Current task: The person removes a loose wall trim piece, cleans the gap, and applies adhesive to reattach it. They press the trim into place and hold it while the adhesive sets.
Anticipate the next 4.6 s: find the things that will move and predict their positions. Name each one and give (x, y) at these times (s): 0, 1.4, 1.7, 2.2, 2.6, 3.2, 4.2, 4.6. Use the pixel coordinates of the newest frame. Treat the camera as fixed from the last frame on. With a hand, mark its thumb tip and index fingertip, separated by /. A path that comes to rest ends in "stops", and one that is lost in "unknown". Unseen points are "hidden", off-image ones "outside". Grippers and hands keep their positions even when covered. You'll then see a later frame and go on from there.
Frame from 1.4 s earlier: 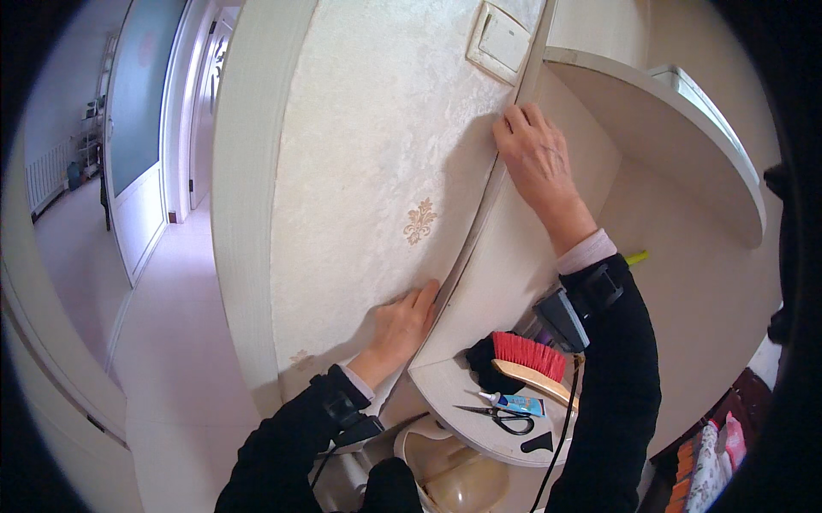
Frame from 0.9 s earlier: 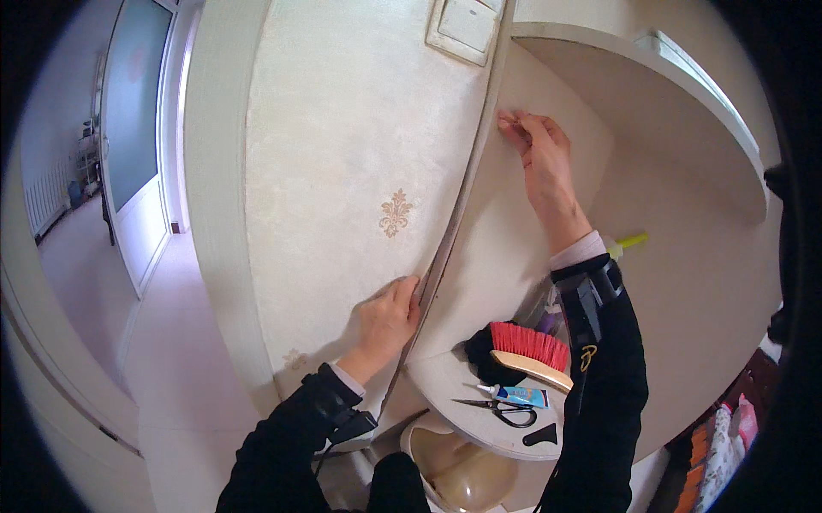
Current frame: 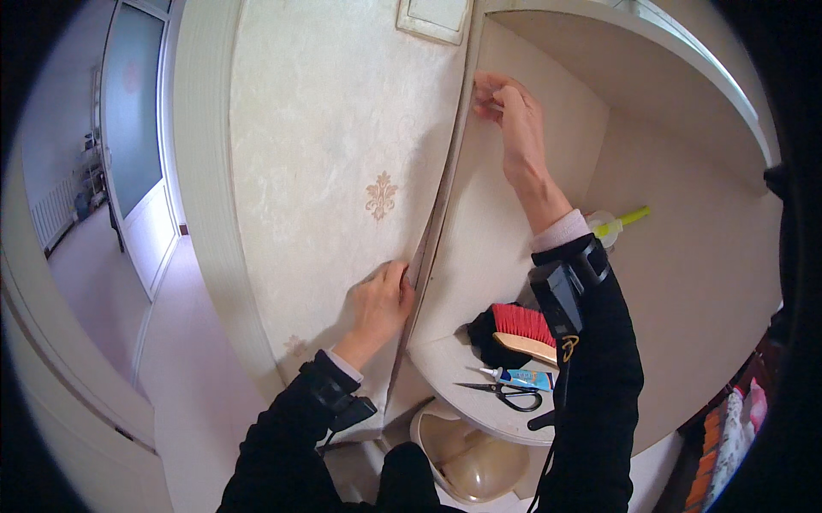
blue adhesive tube: (524, 378) (524, 378) (524, 378) (524, 378) (524, 378) (524, 378) (526, 147) (522, 76)
loose beige wallpaper edge strip: (430, 218) (393, 241) (385, 245) (382, 246) (379, 246) (377, 246) (406, 227) (414, 226)
left hand: (403, 281)/(404, 268) (382, 280)/(378, 273) (374, 273)/(370, 270) (373, 273)/(368, 272) (369, 272)/(365, 272) (372, 270)/(369, 269) (380, 281)/(378, 276) (386, 289)/(385, 280)
right hand: (495, 87)/(481, 84) (614, 370)/(614, 368) (598, 390)/(597, 391) (593, 392)/(596, 391) (592, 388)/(595, 390) (561, 379)/(557, 375) (506, 117)/(510, 120) (496, 36)/(513, 61)

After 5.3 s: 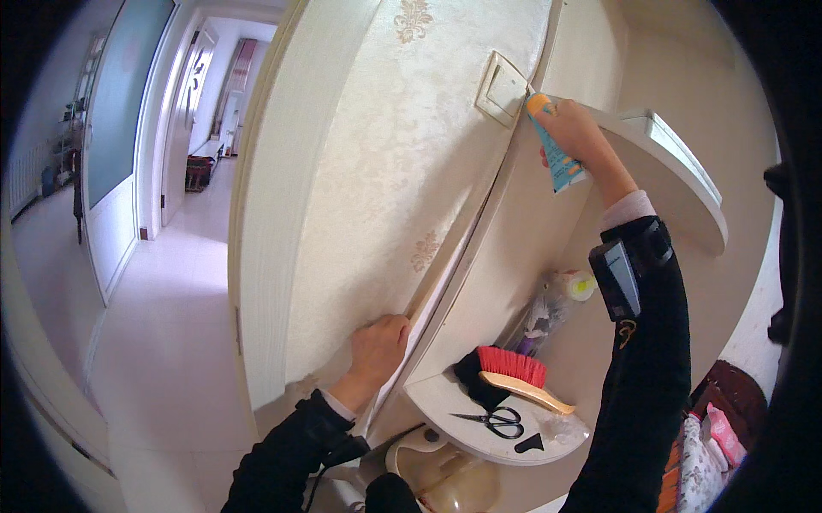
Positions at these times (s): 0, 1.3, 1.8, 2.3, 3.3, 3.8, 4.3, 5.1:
blue adhesive tube: (554, 142) (570, 128) (572, 126) (580, 102) (581, 89) (581, 80) (583, 77) (583, 89)
right hand: (542, 113)/(548, 136) (561, 101)/(563, 98) (561, 99)/(565, 93) (561, 73)/(574, 76) (569, 65)/(580, 69) (571, 54)/(580, 58) (573, 51)/(578, 52) (570, 57)/(572, 58)

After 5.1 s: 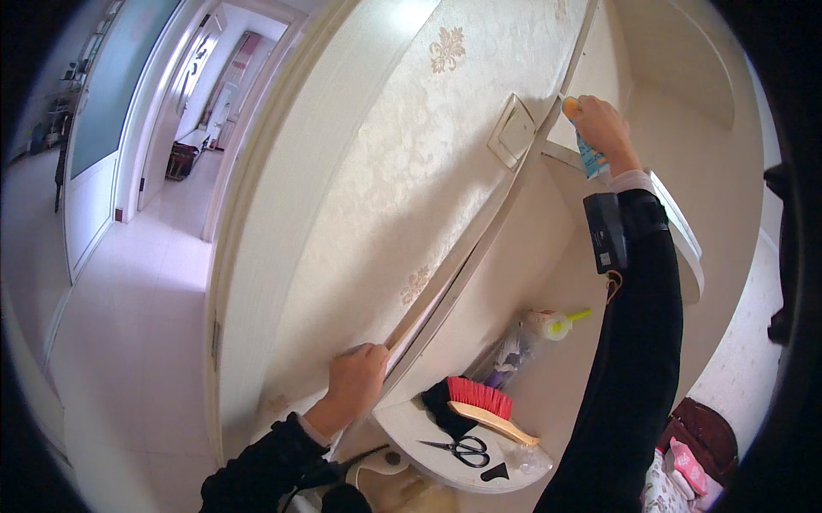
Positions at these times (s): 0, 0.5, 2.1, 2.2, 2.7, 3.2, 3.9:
blue adhesive tube: (584, 140) (583, 154) (545, 195) (543, 193) (524, 207) (513, 251) (478, 299)
loose beige wallpaper edge strip: (423, 304) (420, 303) (408, 304) (406, 305) (399, 309) (391, 309) (385, 308)
left hand: (386, 358)/(382, 360) (384, 357)/(380, 358) (374, 354)/(372, 350) (373, 354)/(370, 349) (372, 351)/(368, 345) (367, 349)/(364, 344) (364, 351)/(361, 348)
right hand: (578, 109)/(579, 109) (573, 124)/(575, 123) (535, 162)/(537, 164) (534, 160)/(537, 162) (520, 172)/(523, 175) (503, 213)/(501, 214) (472, 264)/(472, 266)

